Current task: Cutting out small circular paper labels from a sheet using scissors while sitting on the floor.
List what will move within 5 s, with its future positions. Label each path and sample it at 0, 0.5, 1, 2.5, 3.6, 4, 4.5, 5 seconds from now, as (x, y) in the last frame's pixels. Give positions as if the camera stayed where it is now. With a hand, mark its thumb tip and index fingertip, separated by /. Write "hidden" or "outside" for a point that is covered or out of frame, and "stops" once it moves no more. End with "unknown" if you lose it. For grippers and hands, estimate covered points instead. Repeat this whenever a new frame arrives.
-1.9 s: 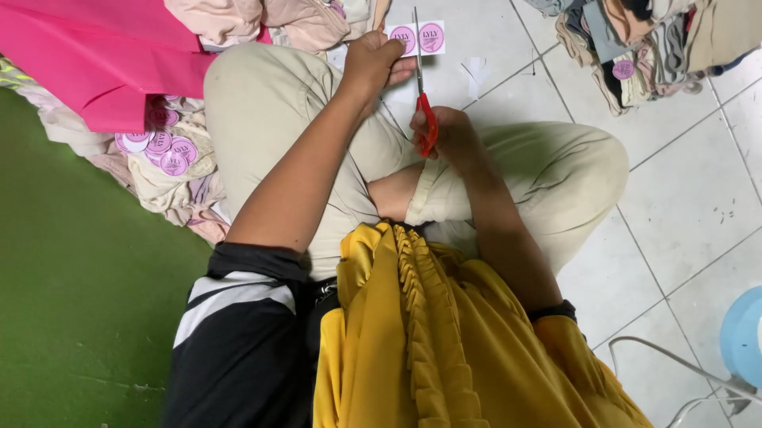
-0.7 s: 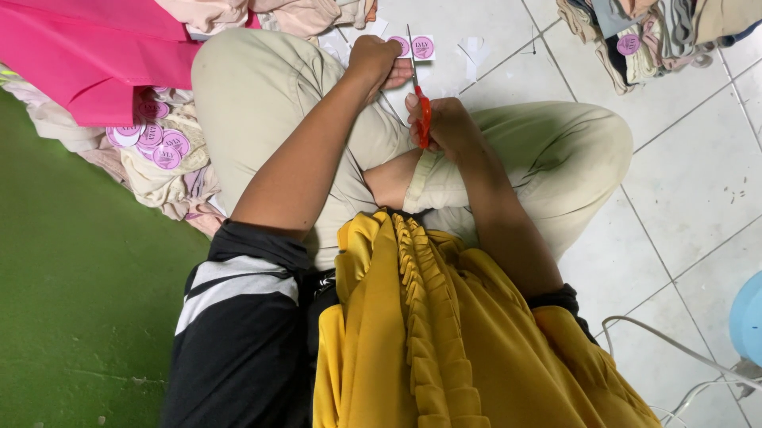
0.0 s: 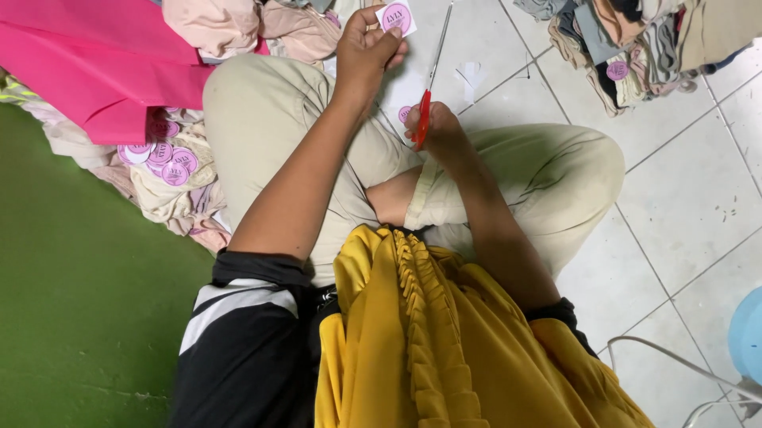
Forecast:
pink round label on white paper: (396, 19) (410, 38) (418, 44) (412, 43) (410, 42) stops
left hand: (399, 31)/(392, 15) (405, 34)/(406, 42) (419, 48)/(408, 56) (412, 48)/(405, 55) (410, 46)/(404, 53) (410, 47)/(403, 52) stops
right hand: (410, 121)/(430, 126) (392, 119)/(396, 118) (402, 118)/(397, 124) (402, 117)/(400, 124) (410, 114)/(402, 120) (408, 113)/(402, 121) (415, 126)/(406, 122) (418, 125)/(407, 121)

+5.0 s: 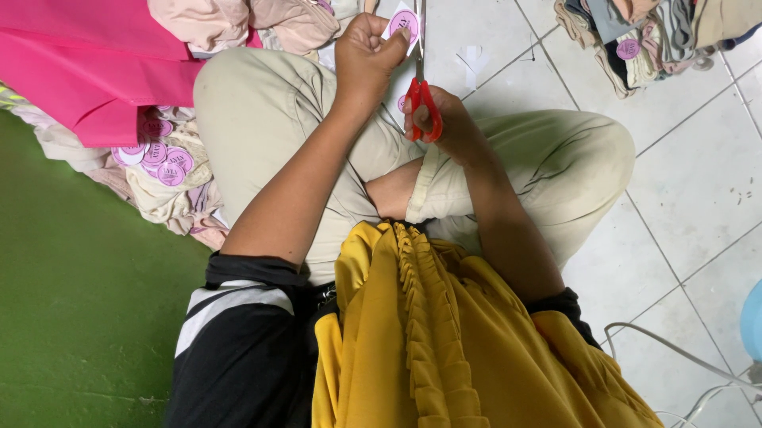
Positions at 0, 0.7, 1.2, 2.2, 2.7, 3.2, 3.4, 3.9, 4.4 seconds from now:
red-handled scissors: (420, 71) (419, 72) (419, 74) (415, 73) (413, 75) (460, 51) (467, 46) (500, 43) (499, 43)
pink round label on white paper: (404, 27) (402, 27) (398, 28) (394, 30) (394, 37) (410, 63) (423, 85) (439, 76) (431, 66)
left hand: (406, 33)/(394, 40) (405, 29)/(392, 36) (402, 29)/(388, 36) (397, 34)/(379, 41) (397, 40)/(384, 43) (406, 70)/(404, 61) (420, 95)/(424, 88) (440, 95)/(441, 92) (436, 77)/(434, 79)
right hand: (419, 117)/(407, 113) (414, 116)/(409, 116) (411, 109)/(412, 119) (412, 117)/(403, 119) (407, 111)/(400, 115) (425, 79)/(427, 93) (424, 88)/(439, 84) (447, 81)/(462, 73) (446, 77)/(458, 70)

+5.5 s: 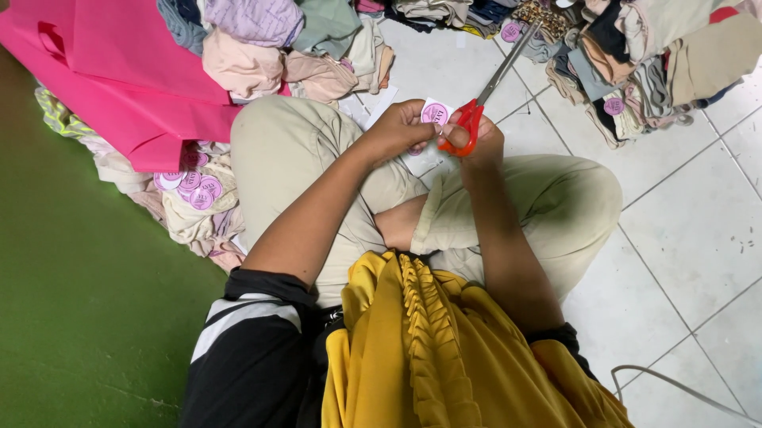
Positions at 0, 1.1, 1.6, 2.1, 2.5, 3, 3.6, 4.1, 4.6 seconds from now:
red-handled scissors: (485, 95) (496, 90) (483, 92) (441, 117) (436, 135) (463, 122) (461, 121) (458, 121) (466, 119)
pink round label on white paper: (436, 115) (427, 115) (427, 110) (413, 105) (419, 117) (417, 120) (420, 121) (421, 120) (425, 123)
left hand: (442, 131)/(441, 127) (432, 120)/(429, 119) (432, 116)/(428, 116) (418, 107)/(417, 106) (421, 121)/(421, 116) (422, 122)/(420, 122) (424, 123)/(421, 123) (424, 124)/(422, 124) (428, 129)/(425, 129)
right hand: (442, 124)/(454, 117) (455, 112)/(457, 113) (444, 118)/(449, 119) (417, 156)/(425, 139) (410, 180)/(424, 152) (428, 154)/(440, 144) (431, 152)/(438, 141) (423, 159)/(438, 137) (428, 150)/(445, 132)

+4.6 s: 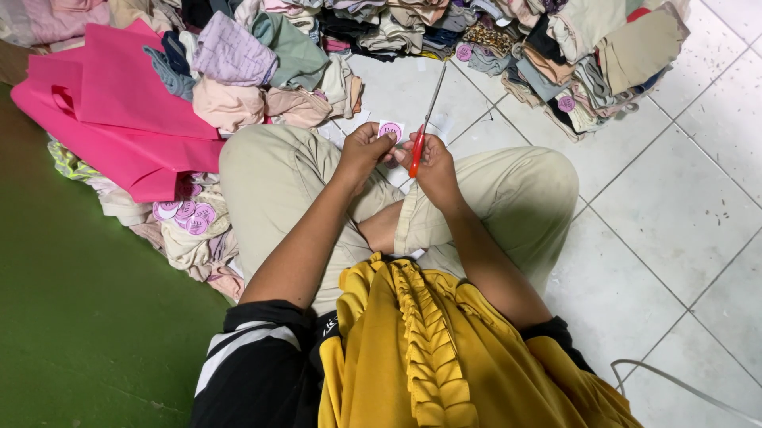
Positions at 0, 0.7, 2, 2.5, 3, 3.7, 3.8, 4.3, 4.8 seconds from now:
red-handled scissors: (425, 124) (428, 123) (425, 121) (404, 135) (410, 132) (422, 124) (417, 126) stops
left hand: (394, 136)/(391, 137) (393, 136)/(392, 133) (394, 133)/(392, 133) (389, 128)/(387, 129) (386, 123)/(387, 127) (390, 125)/(389, 127) (389, 125)/(388, 126) (391, 130)/(389, 124) (395, 132)/(392, 130)
right hand: (395, 154)/(410, 138) (401, 151)/(417, 141) (402, 149)/(409, 144) (390, 168)/(394, 154) (395, 157)/(399, 155) (410, 146)/(400, 147) (406, 148)/(399, 150) (402, 152)/(397, 152) (400, 153)/(398, 152)

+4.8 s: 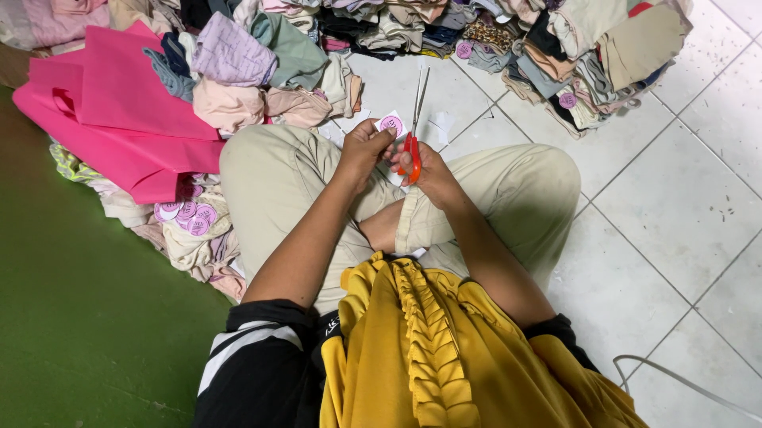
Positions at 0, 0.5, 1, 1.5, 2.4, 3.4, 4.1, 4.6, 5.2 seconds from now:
pink round label on white paper: (391, 126) (387, 122) (386, 122) (385, 123) (382, 118) (383, 120) (400, 99) (393, 113) (394, 117)
left hand: (395, 131)/(392, 129) (391, 127)/(388, 132) (391, 126)/(388, 132) (390, 129)/(387, 130) (385, 126)/(385, 127) (389, 127)/(386, 129) (405, 108)/(402, 111) (398, 122)/(399, 122) (396, 127)/(397, 128)

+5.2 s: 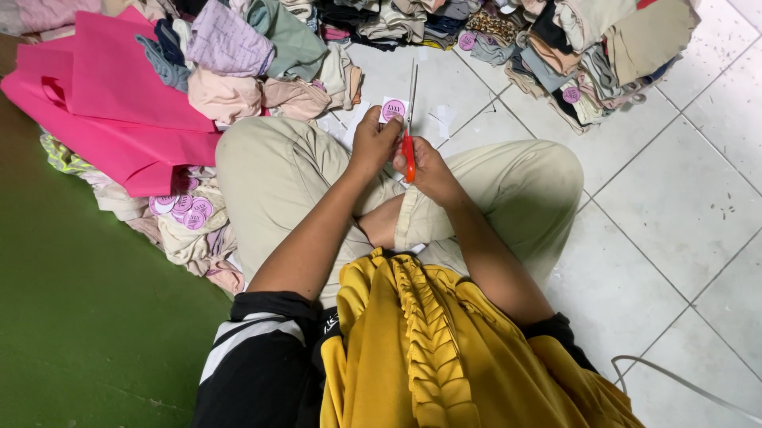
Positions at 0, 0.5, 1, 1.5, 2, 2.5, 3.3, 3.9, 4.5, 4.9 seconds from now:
pink round label on white paper: (394, 111) (394, 110) (395, 109) (385, 104) (392, 89) (392, 94) stops
left hand: (396, 121)/(397, 122) (395, 117)/(399, 122) (401, 117)/(401, 117) (391, 112)/(392, 112) (397, 97)/(397, 99) (397, 100)/(387, 117) (398, 102)/(394, 112) (398, 103)/(395, 111) (397, 105)/(391, 115) (397, 105)/(389, 118)
right hand: (391, 156)/(396, 149) (390, 155)/(396, 148) (392, 157)/(397, 148) (392, 160)/(396, 148) (399, 154)/(395, 141) (396, 164)/(387, 154) (397, 159)/(388, 156) stops

